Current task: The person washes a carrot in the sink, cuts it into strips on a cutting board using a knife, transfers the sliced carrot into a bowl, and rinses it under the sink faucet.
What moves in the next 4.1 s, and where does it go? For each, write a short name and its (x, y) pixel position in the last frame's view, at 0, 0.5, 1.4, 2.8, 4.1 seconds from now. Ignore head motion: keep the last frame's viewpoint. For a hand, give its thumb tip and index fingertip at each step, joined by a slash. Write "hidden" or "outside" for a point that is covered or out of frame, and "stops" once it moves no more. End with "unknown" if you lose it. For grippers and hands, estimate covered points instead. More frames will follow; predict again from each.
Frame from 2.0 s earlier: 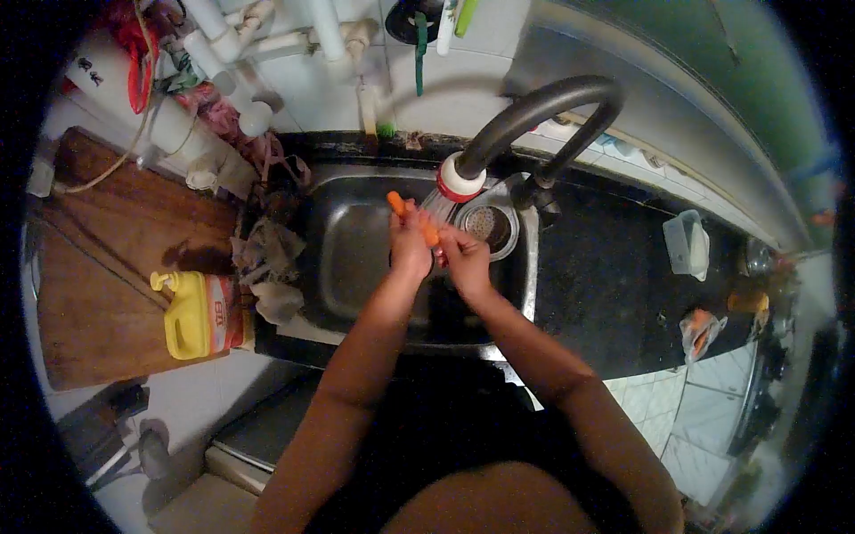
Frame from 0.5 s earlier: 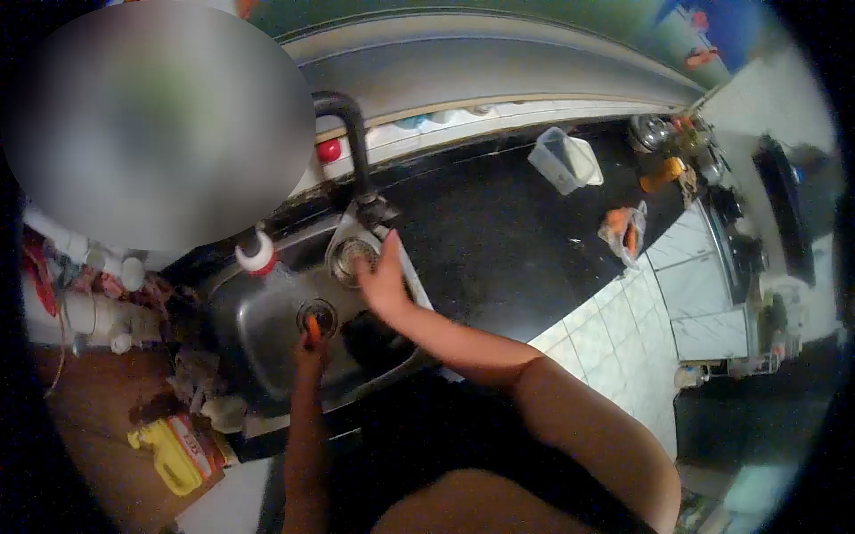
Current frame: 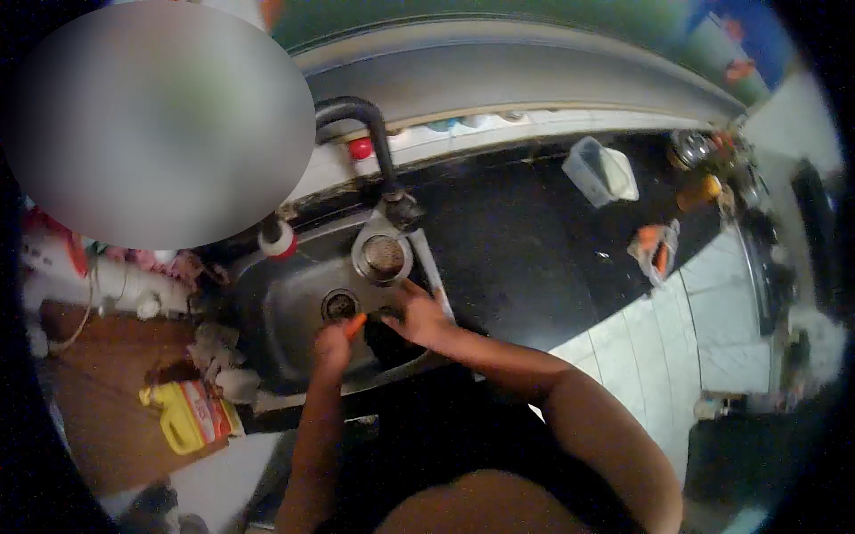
carrot: (353, 326) (392, 301) (398, 313) (453, 326) (594, 337)
wooden cutting board: (120, 387) (120, 387) (115, 409) outside (518, 260)
left hand: (353, 338)/(342, 329) (398, 337)/(378, 315) (104, 481)/(109, 479) unknown
right hand: (389, 324)/(390, 287) (380, 314)/(380, 318) (378, 335)/(375, 314) (460, 345)/(447, 333) (619, 329)/(606, 332)

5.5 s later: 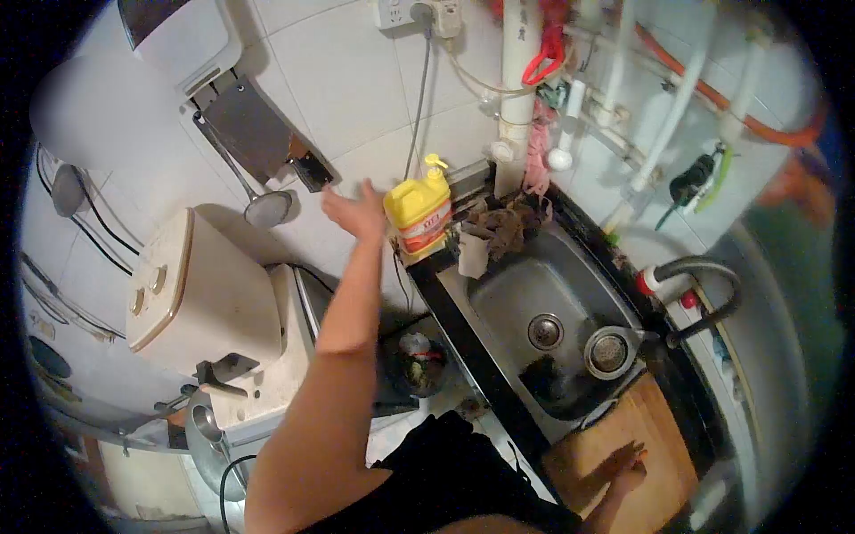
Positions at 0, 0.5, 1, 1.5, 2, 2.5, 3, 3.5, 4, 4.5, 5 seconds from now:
carrot: (639, 461) (629, 463) (632, 472) (634, 482) (634, 482) (634, 482) (623, 495) (629, 496) (631, 496) (636, 494) (638, 495)
cleaver with black handle: (263, 136) (265, 127) (271, 125) (542, 382) outside outside (658, 533) (657, 523) (667, 517) (679, 504) outside
left hand: (363, 182)/(331, 186) (337, 155)/(316, 162) (348, 145)/(338, 148) (536, 450)/(539, 441) (574, 469)/(597, 443) (603, 485)/(618, 460) (626, 504)/(637, 502) (626, 514)/(634, 514) (627, 511)/(638, 510) (629, 510)/(638, 509) (641, 517)/(643, 515)
right hand: (635, 450)/(632, 461) (622, 459)/(643, 465) (626, 466)/(648, 466) (596, 502)/(616, 485) outside outside outside outside (631, 531)/(627, 530) (641, 515)/(645, 511) outside

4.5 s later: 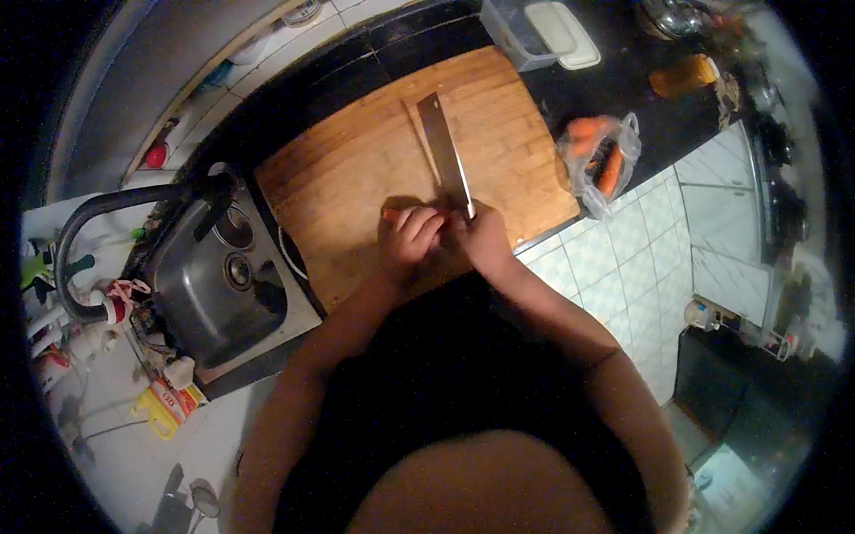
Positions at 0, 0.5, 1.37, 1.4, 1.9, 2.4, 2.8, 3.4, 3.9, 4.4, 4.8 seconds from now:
cleaver with black handle: (448, 160) (538, 157) (451, 150) (454, 154) (459, 222) (419, 200) (422, 198) (413, 200) (411, 194) (422, 198) (412, 193)
left hand: (437, 232)/(440, 219) (474, 198)/(475, 188) (262, 392)/(258, 391) (255, 389)/(252, 388) (436, 239)/(441, 225) (430, 236)/(441, 219) (428, 238)/(440, 219) (430, 238)/(439, 221) (425, 239)/(435, 224) stops
right hand: (456, 216)/(457, 199) (526, 205)/(523, 212) (470, 209)/(481, 219) (471, 212)/(482, 222) (493, 248)/(489, 234) (487, 232)/(480, 221) (484, 228)/(485, 224) (469, 235)/(478, 228) (462, 231)/(466, 225) (471, 239)/(477, 232) (462, 234)/(470, 231)

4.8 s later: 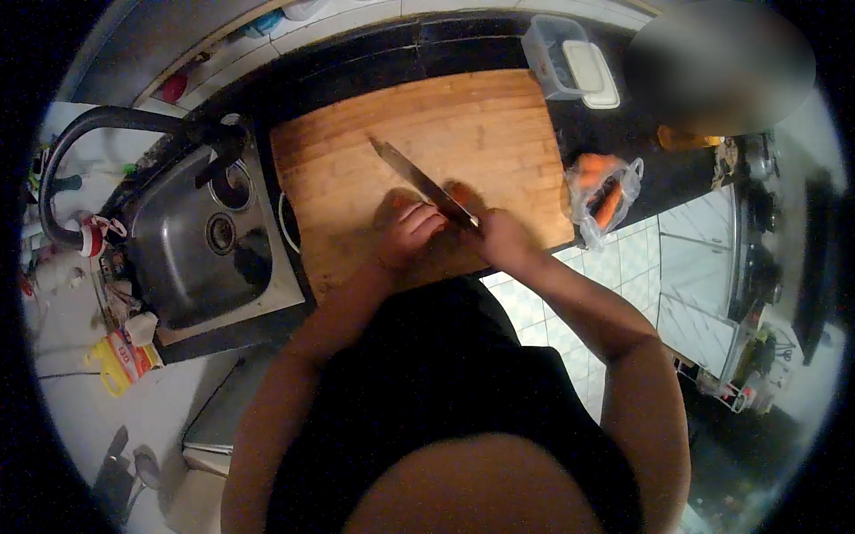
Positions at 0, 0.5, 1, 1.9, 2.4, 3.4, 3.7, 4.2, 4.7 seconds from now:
carrot: (414, 211) (428, 212) (366, 178) stops
cleaver with black handle: (430, 187) (431, 178) (475, 177) (498, 207) (526, 213) (537, 215) (535, 214) (531, 204) (461, 182)
pile of cut carrot pieces: (458, 192) (458, 192) (458, 192) (458, 192) (466, 209) (461, 196) (463, 196) (462, 192) (456, 198)
left hand: (435, 230)/(441, 219) (435, 231)/(441, 215) (409, 177)/(409, 161) (469, 219)/(482, 215) (455, 194)/(457, 178) (473, 221)/(466, 222) (474, 236)/(473, 229) (450, 206)/(446, 178) (449, 210)/(459, 201)
right hand: (471, 236)/(477, 235) (464, 220)/(466, 214) (479, 230)/(486, 239) (504, 256)/(507, 260) (522, 257)/(526, 262) (527, 258)/(534, 272) (525, 256)/(527, 264) (525, 248)/(525, 258) (496, 236)/(497, 229)

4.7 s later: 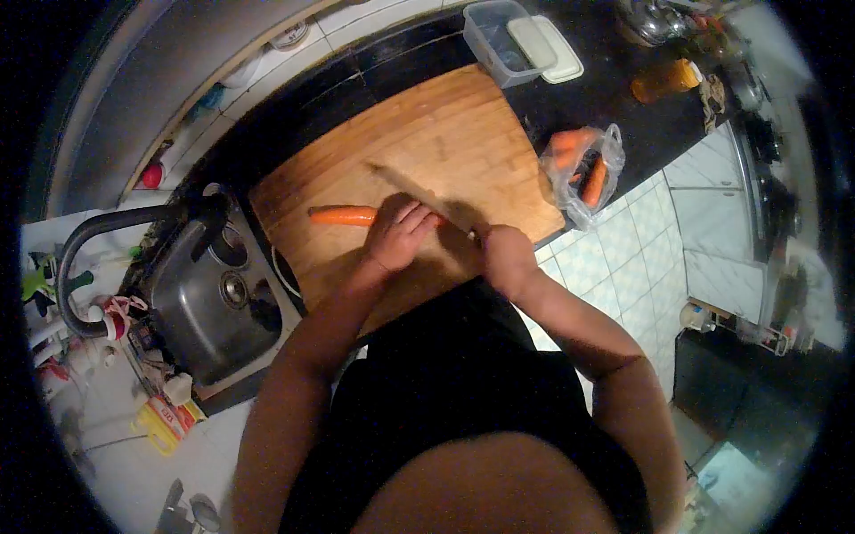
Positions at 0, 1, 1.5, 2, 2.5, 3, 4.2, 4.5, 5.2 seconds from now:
cleaver with black handle: (427, 200) (410, 195) (413, 193) (417, 192) (421, 191) (414, 197) (413, 174) (415, 178) (406, 187)
right hand: (473, 245)/(475, 237) (460, 234)/(464, 236) (456, 228)/(459, 223) (453, 231)/(458, 229) (457, 239)/(460, 228) (459, 241)/(468, 240) (435, 220)/(440, 203) (441, 220)/(445, 197) (428, 236)/(452, 238)

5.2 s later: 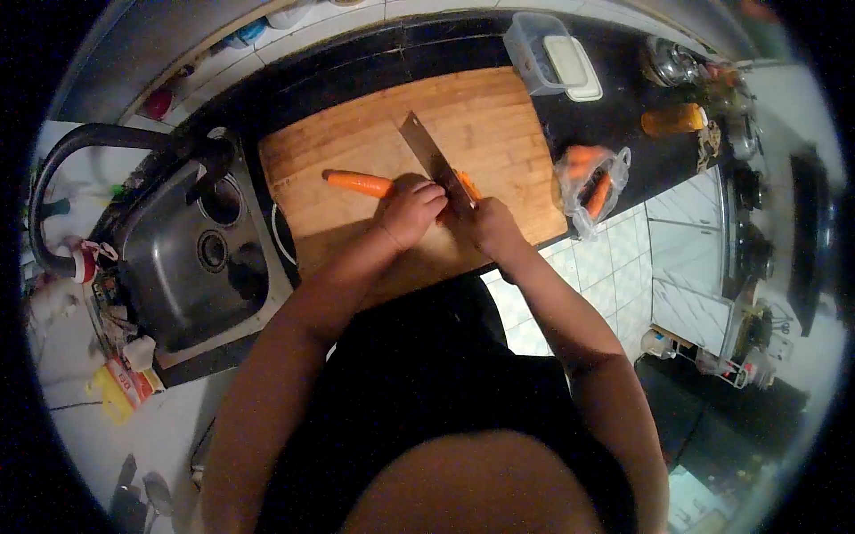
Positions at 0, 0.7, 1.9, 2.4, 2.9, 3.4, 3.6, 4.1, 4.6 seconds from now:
carrot: (359, 183) (359, 183) (405, 219) (404, 222) (398, 226) (394, 225) (395, 225) (393, 221) (392, 215)
cleaver with black handle: (437, 166) (453, 159) (444, 166) (428, 226) (402, 201) (407, 203) (401, 188) (406, 207) (427, 183)
pile of cut carrot pieces: (461, 188) (450, 202) (460, 190) stops
left hand: (436, 210)/(442, 201) (439, 223)/(439, 212) (404, 229)/(420, 221) (411, 240)/(422, 229) (413, 235)/(418, 228) (409, 239)/(416, 229) (411, 237)/(418, 228) (408, 235)/(414, 225) (387, 226)/(396, 211)
right hand: (452, 217)/(472, 223) (467, 210)/(472, 198) (461, 217)/(472, 223) (475, 268)/(474, 260) (447, 250)/(452, 249) (451, 255)/(454, 250) (433, 235)/(435, 218) (460, 257)/(462, 258) (446, 232)/(455, 229)

